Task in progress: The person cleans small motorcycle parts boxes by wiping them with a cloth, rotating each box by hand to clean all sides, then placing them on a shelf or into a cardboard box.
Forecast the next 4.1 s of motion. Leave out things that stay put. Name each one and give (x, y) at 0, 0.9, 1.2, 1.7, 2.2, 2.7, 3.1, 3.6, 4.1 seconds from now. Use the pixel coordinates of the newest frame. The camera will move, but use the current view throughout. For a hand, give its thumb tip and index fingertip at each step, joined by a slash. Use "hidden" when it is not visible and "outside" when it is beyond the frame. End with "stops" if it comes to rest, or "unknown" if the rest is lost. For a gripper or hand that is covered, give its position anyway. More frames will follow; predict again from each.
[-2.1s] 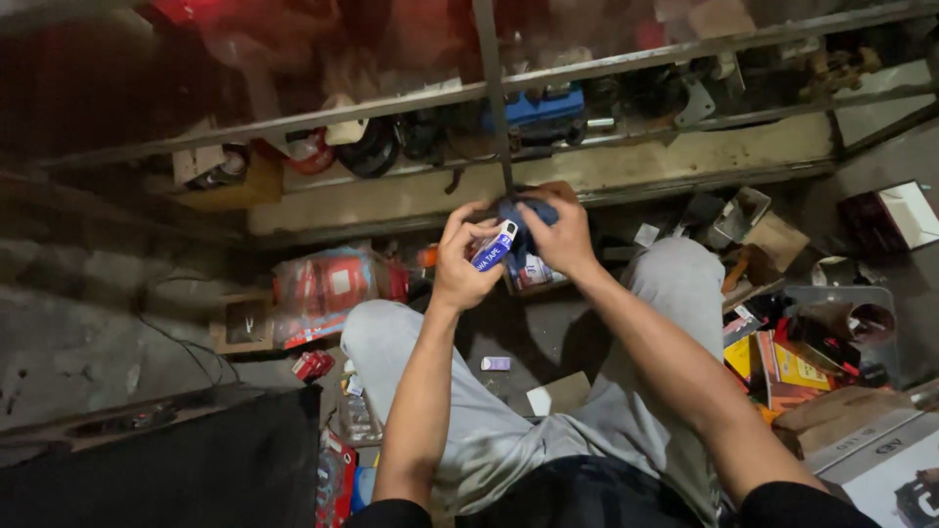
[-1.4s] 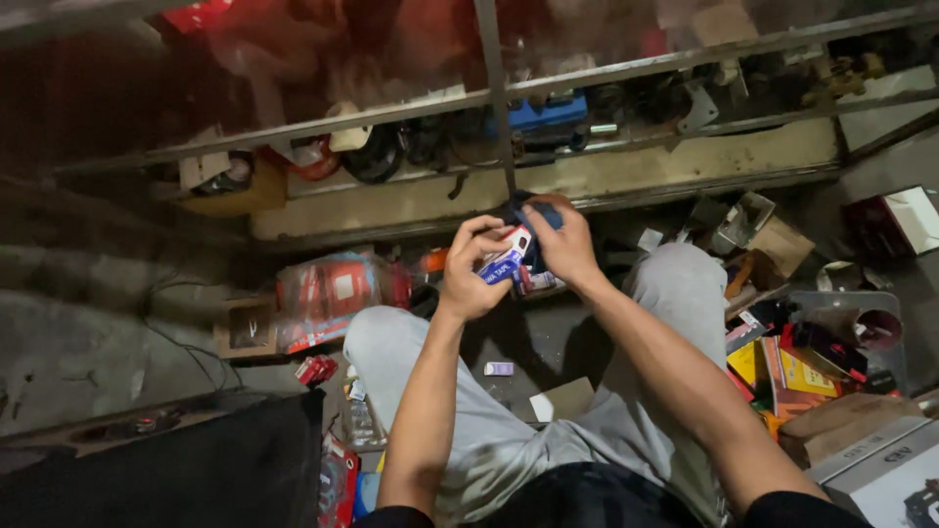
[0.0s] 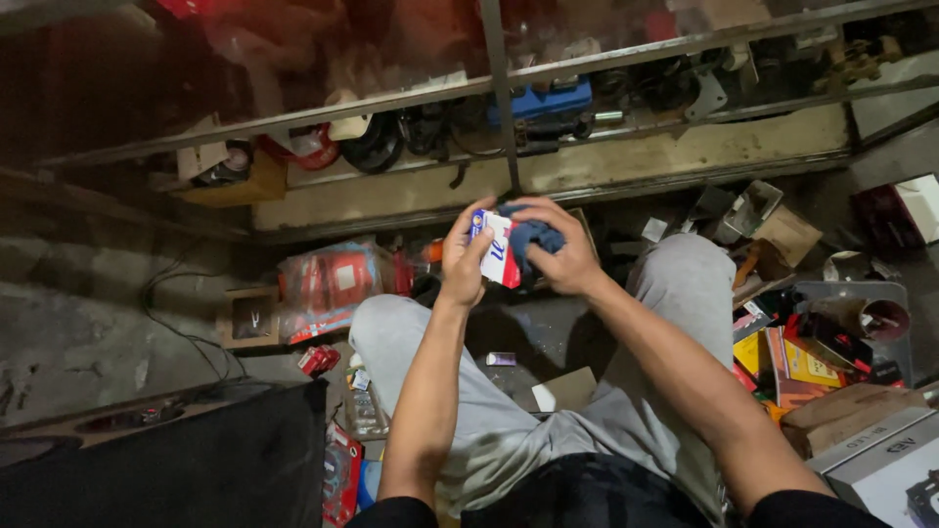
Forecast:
small red, white and blue parts box: (497, 248) (493, 261) (509, 270) (504, 235) (502, 243) (503, 237) (503, 238) (504, 234) (494, 234)
left hand: (488, 230)/(488, 201) (504, 254)/(498, 225) (512, 263)/(508, 235) (489, 216)/(489, 196) (489, 228)/(487, 210) (490, 228)/(484, 215) (495, 236)/(484, 233) (495, 236)/(493, 198) (489, 235)/(488, 212)
right hand: (527, 248)/(518, 216) (521, 251)/(513, 224) (523, 234)/(516, 227) (530, 231)/(523, 206) (529, 234)/(525, 214) (534, 230)/(525, 218) (532, 238)/(534, 205) (555, 229)/(551, 197) (521, 250)/(524, 204)

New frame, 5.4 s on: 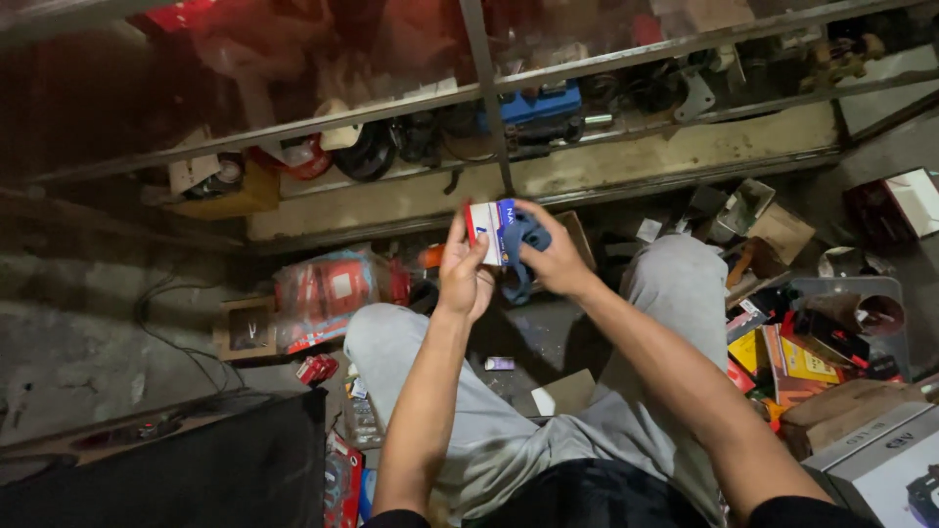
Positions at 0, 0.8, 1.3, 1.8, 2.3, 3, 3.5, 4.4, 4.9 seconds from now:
small red, white and blue parts box: (490, 232) (489, 227) (507, 238) (503, 231) (473, 216) (491, 237) (468, 223) (487, 223) (490, 236)
dark blue cloth: (522, 246) (520, 259) (540, 246) (539, 231) (506, 255) (553, 209) (494, 231) (497, 250) (517, 233)
left hand: (486, 235)/(476, 199) (485, 232)/(465, 201) (502, 242)/(486, 203) (505, 241)/(484, 211) (469, 222)/(467, 204) (463, 230)/(482, 199) (448, 224)/(481, 206) (460, 226)/(492, 204) (463, 224)/(484, 203)
right hand: (514, 240)/(513, 202) (518, 243)/(510, 219) (549, 209)/(530, 210) (545, 205)/(544, 194) (507, 235)/(505, 204) (544, 197)/(567, 165) (484, 268)/(480, 238) (488, 250)/(487, 223) (502, 234)/(504, 208)

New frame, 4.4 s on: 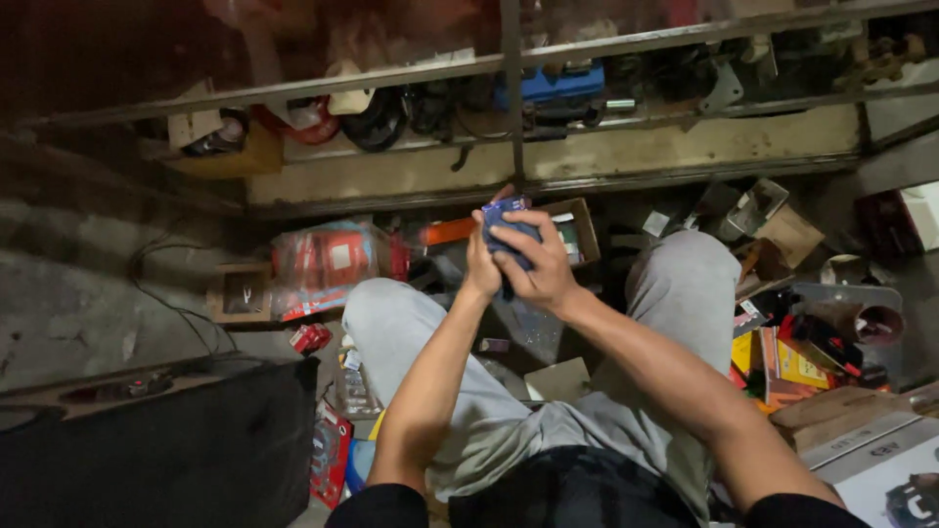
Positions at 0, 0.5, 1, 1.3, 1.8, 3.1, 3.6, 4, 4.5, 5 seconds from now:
small red, white and blue parts box: (502, 214) (505, 227) (509, 210) (501, 231) (504, 211) (504, 213) (479, 218) (493, 208) (506, 232) (496, 220)
dark blue cloth: (512, 241) (533, 225) (518, 232) (520, 237) (527, 249) (512, 248) (516, 240) (510, 234) (531, 212) (523, 229)
left hand: (475, 216)/(507, 196) (478, 213)/(500, 194) (488, 212)/(510, 200) (485, 213)/(506, 199) (515, 235)/(500, 194) (482, 221)/(501, 195) (448, 215)/(469, 190) (466, 211)/(511, 197) (480, 211)/(509, 191) (473, 210)/(505, 190)
right hand: (503, 240)/(504, 214) (517, 226)/(522, 199) (513, 235)/(516, 211) (513, 236)/(518, 214) (525, 245)/(528, 221) (510, 262)/(518, 220) (511, 245)/(529, 195) (512, 246)/(527, 200) (510, 236)/(515, 205) (511, 239)/(511, 212)

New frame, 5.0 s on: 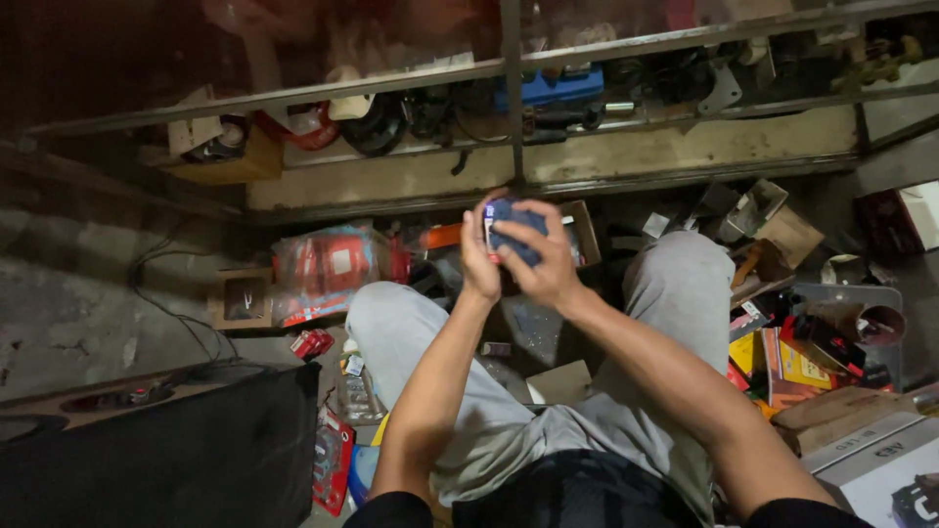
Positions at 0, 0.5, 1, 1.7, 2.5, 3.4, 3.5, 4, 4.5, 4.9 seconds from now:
small red, white and blue parts box: (491, 226) (500, 232) (483, 219) (512, 240) (499, 232) (494, 241) (504, 241) (497, 219) (498, 217) (506, 237)
dark blue cloth: (518, 235) (540, 231) (527, 253) (536, 230) (524, 232) (520, 239) (529, 227) (510, 256) (519, 251) (527, 236)
left hand: (469, 216)/(501, 196) (499, 218)/(496, 200) (474, 207)/(473, 190) (501, 231)/(518, 196) (477, 219)/(507, 200) (457, 203)/(512, 198) (466, 206)/(516, 194) (465, 211)/(490, 175) (464, 202)/(511, 194) (485, 219)/(518, 205)
right hand: (505, 245)/(505, 218) (524, 241)/(523, 215) (520, 256)/(514, 223) (530, 222)/(523, 202) (510, 238)/(516, 208) (506, 247)/(510, 219) (510, 235)/(515, 209) (500, 259)/(498, 234) (502, 259)/(502, 233) (511, 245)/(514, 219)

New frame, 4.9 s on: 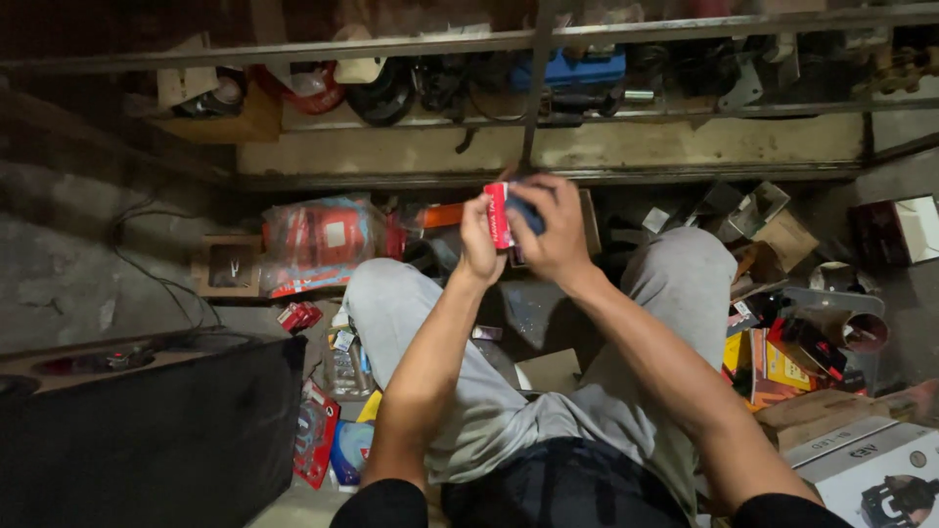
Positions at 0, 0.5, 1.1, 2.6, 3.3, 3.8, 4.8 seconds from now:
small red, white and blue parts box: (500, 214) (496, 215) (491, 211) (487, 196) (506, 217) (505, 215) (514, 211)
dark blue cloth: (524, 213) (520, 217) (524, 211) (525, 218) (543, 212) (539, 221) (547, 218)
left hand: (479, 194)/(513, 181) (482, 203)/(504, 168) (466, 194)/(496, 178) (492, 184)/(470, 160) (518, 204)/(502, 172) (508, 199)/(502, 175) (502, 196)/(505, 178)
right hand: (506, 222)/(511, 195) (513, 213)/(522, 188) (505, 217)/(512, 192) (521, 206)/(530, 182) (535, 201)/(539, 177) (543, 194)/(539, 185) (555, 184)/(536, 177)

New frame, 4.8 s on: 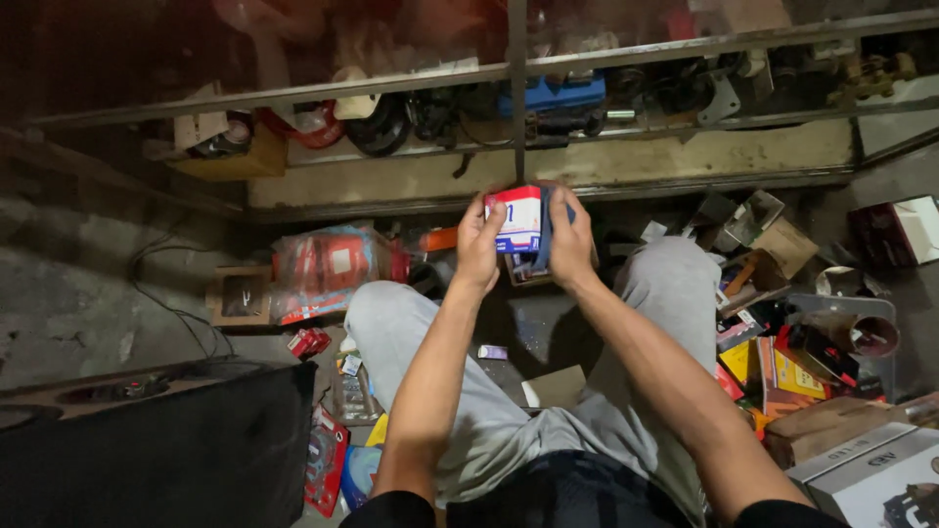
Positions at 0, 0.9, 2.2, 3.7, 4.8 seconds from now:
dark blue cloth: (547, 226) (556, 192) (561, 202) (548, 206) (548, 212)
left hand: (502, 205)/(506, 188) (522, 214)/(510, 184) (519, 220)/(511, 191) (508, 213)/(516, 198) (509, 218)/(498, 184)
right hand: (554, 193)/(536, 186) (566, 184)/(553, 181) (580, 175)/(556, 187) (570, 177)/(557, 168) (545, 189)/(542, 178)

